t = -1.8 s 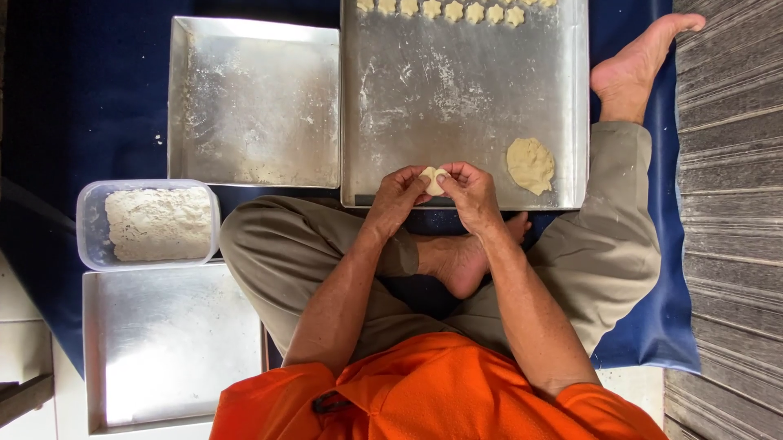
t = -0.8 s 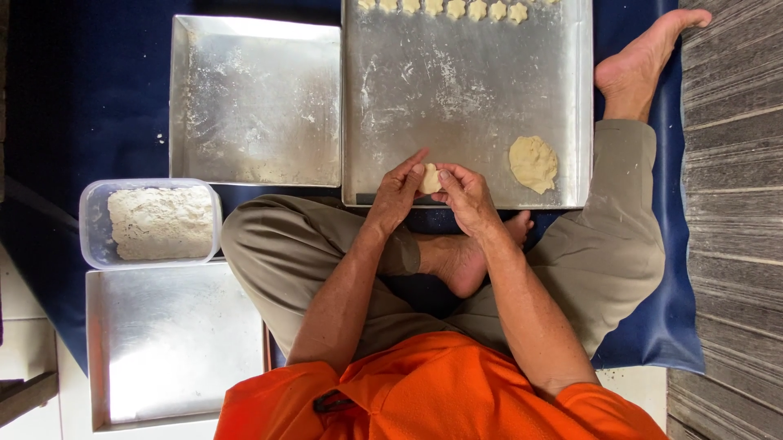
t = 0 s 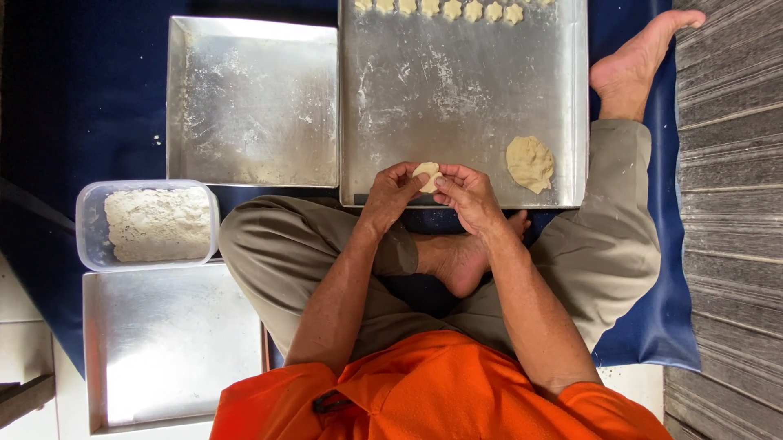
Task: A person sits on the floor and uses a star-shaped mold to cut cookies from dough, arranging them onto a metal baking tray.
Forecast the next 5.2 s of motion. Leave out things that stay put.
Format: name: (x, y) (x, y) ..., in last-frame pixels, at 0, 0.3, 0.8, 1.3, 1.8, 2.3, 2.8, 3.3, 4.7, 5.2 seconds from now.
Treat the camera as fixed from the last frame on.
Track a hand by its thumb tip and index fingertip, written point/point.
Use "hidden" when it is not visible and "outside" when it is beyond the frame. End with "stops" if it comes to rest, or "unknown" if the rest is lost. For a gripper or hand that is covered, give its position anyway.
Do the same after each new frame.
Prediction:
small piece of dough: (427, 176) (430, 179) (410, 167) (413, 167) (416, 171) (431, 180) (427, 180) (425, 178) (408, 155) (407, 160)
metal star-shaped cookie cutter: hidden hidden (460, 184) (460, 184) (460, 184) hidden hidden hidden (479, 179) (492, 176)
left hand: (426, 174)/(427, 171) (425, 171)/(430, 169) (415, 165)/(412, 158) (396, 157)/(406, 154) (394, 157)/(411, 156) (417, 168)/(429, 169) (429, 179)/(427, 168) (424, 181)/(421, 163) (398, 159)/(405, 142) (399, 173)/(409, 154)
right hand: (438, 180)/(436, 169) (435, 180)/(435, 167) (541, 178)/(538, 173) (547, 186)/(548, 179) (556, 203)/(559, 180) (438, 178)/(446, 167) (445, 178)/(443, 167) (439, 180)/(438, 171) (474, 188)/(474, 173) (451, 199)/(445, 195)

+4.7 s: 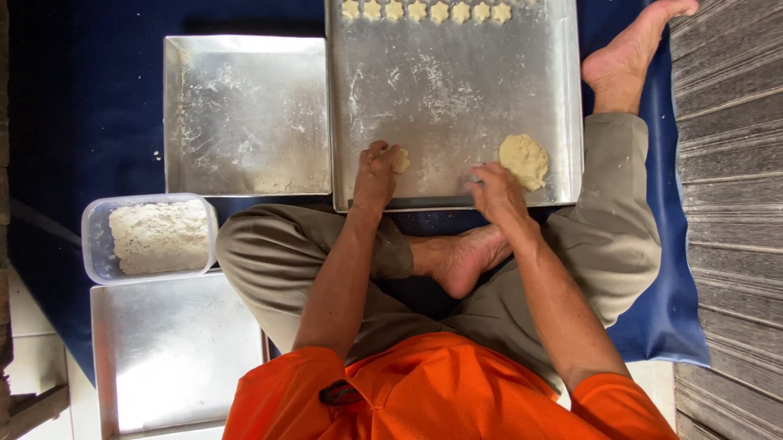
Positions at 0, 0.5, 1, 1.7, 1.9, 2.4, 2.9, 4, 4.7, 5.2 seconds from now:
dark grey rolling pin: (412, 203) (411, 203) (415, 185) (413, 170) (414, 166) (413, 158) (411, 151) (409, 155) (409, 179) (410, 172)
left hand: (391, 163)/(396, 145) (393, 177)/(403, 157) (382, 189)/(385, 182) (407, 179)/(389, 147) (408, 178)/(390, 143) (407, 180)/(395, 137) (405, 184)/(400, 131) (400, 193)/(393, 134) (377, 203)/(368, 176) (387, 176)/(375, 151)
right hand: (469, 188)/(469, 173) (447, 200)/(440, 196) (440, 193)/(437, 179) (432, 168)/(434, 151) (430, 160)/(434, 142) (430, 137)/(431, 120) (427, 119)/(432, 99) (426, 130)/(433, 113) (429, 173)/(438, 150) (431, 153)/(437, 136)

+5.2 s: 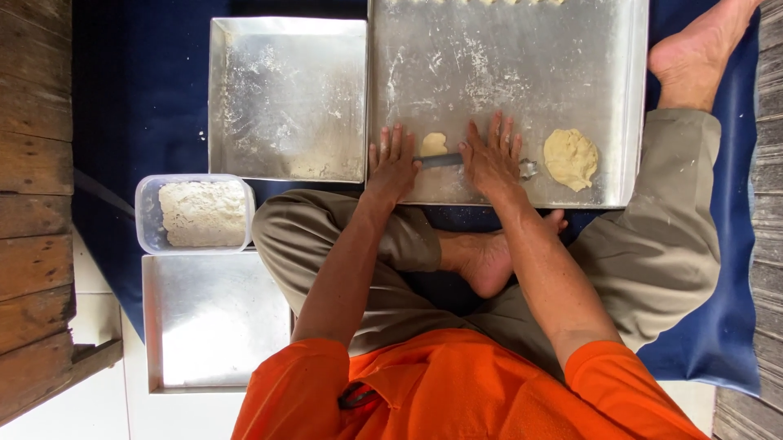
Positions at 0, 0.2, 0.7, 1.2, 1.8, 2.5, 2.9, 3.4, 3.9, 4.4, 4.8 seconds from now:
dark grey rolling pin: (440, 160) (444, 148) (439, 130) (440, 126) (440, 149) (442, 151) (441, 136) (440, 141) (441, 164) (438, 179) (436, 181)
left hand: (417, 162)/(407, 134) (420, 139)/(413, 110) (414, 98)/(415, 69) (406, 101)/(417, 71) (414, 134)/(407, 109) (421, 139)/(407, 111) (412, 107)/(413, 82) (419, 121)/(412, 96) (431, 164)/(409, 127) (432, 124)/(431, 123) (435, 132)/(435, 131)
right hand: (464, 141)/(474, 122) (466, 119)/(478, 101) (466, 86)/(479, 64) (465, 83)/(478, 64) (463, 124)/(478, 103) (466, 128)/(479, 108) (464, 95)/(477, 77) (463, 109)/(478, 88) (465, 154)/(476, 132) (468, 168)/(473, 155) (465, 171)/(471, 154)

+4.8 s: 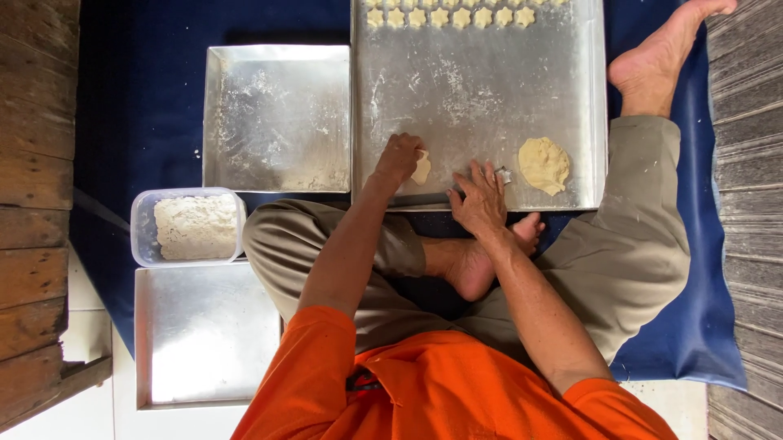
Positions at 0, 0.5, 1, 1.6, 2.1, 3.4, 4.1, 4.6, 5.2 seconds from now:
small piece of dough: (421, 167) (417, 152) (406, 148) (406, 148) (406, 148) (406, 148) (406, 148) (406, 148) (390, 151)
dark grey rolling pin: (422, 199) (429, 199) (421, 200) (429, 188) (430, 138) (434, 157) (427, 174) (419, 195) (422, 200)
left hand: (421, 153)/(421, 151) (411, 141)/(409, 132) (391, 177)/(398, 172) (399, 193)/(397, 181) (393, 149)/(395, 126) (389, 185)/(399, 158) (387, 183)/(389, 193) (384, 184)/(385, 184) (380, 178)/(382, 173)
right hand: (450, 189)/(454, 173) (443, 194)/(451, 179) (441, 195)/(444, 193) (436, 201)/(439, 183) (438, 145)/(438, 126) (443, 186)/(440, 153) (451, 187)/(444, 181) (423, 139)/(413, 130) (391, 136)/(391, 131)

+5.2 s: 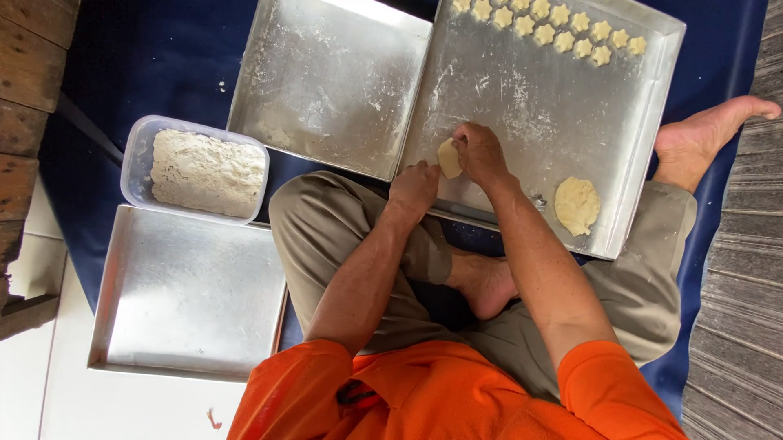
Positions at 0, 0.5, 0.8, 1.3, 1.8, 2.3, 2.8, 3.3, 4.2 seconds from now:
small piece of dough: (449, 158) (459, 169) (462, 170) (348, 101) (327, 106) (336, 116) stops
metal star-shaped cookie cutter: (538, 203) (538, 203) (538, 203) (538, 203) (530, 199) (537, 209) (487, 170) (339, 105) (326, 105)
left hand: (429, 182)/(431, 176) (444, 171)/(455, 138) (463, 172)/(461, 172) (341, 100)/(341, 93) (332, 113)/(319, 110) (396, 133)/(400, 124) (492, 191)/(486, 165) (333, 96)/(335, 96) (319, 104)/(310, 100)
right hand: (455, 143)/(456, 138) (472, 163)/(475, 148) (501, 160)/(509, 138) (514, 219)/(518, 204) (543, 210)/(543, 202) (541, 219)/(561, 203) (486, 183)/(507, 169) (492, 204)/(499, 192) (485, 206)/(492, 197)

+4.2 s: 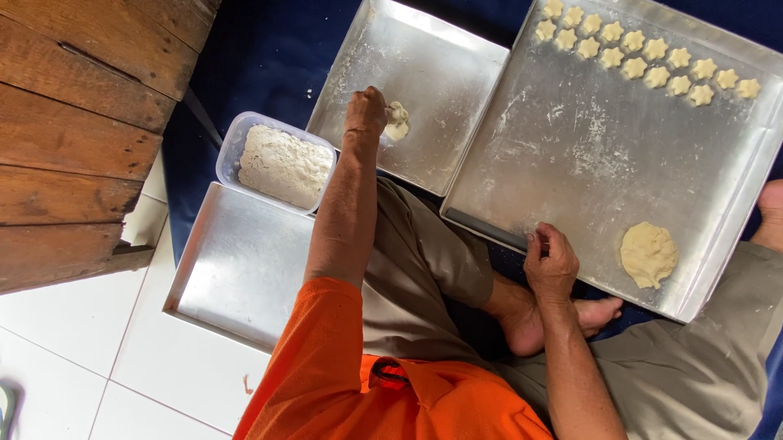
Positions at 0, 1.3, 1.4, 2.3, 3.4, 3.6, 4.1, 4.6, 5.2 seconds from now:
left hand: (387, 111)/(379, 107) (386, 108)/(375, 104) (387, 109)/(375, 102) (400, 115)/(396, 97) (393, 119)/(384, 108) (395, 115)/(390, 106) (399, 120)/(390, 108) (402, 123)/(394, 109) (412, 114)/(403, 115)

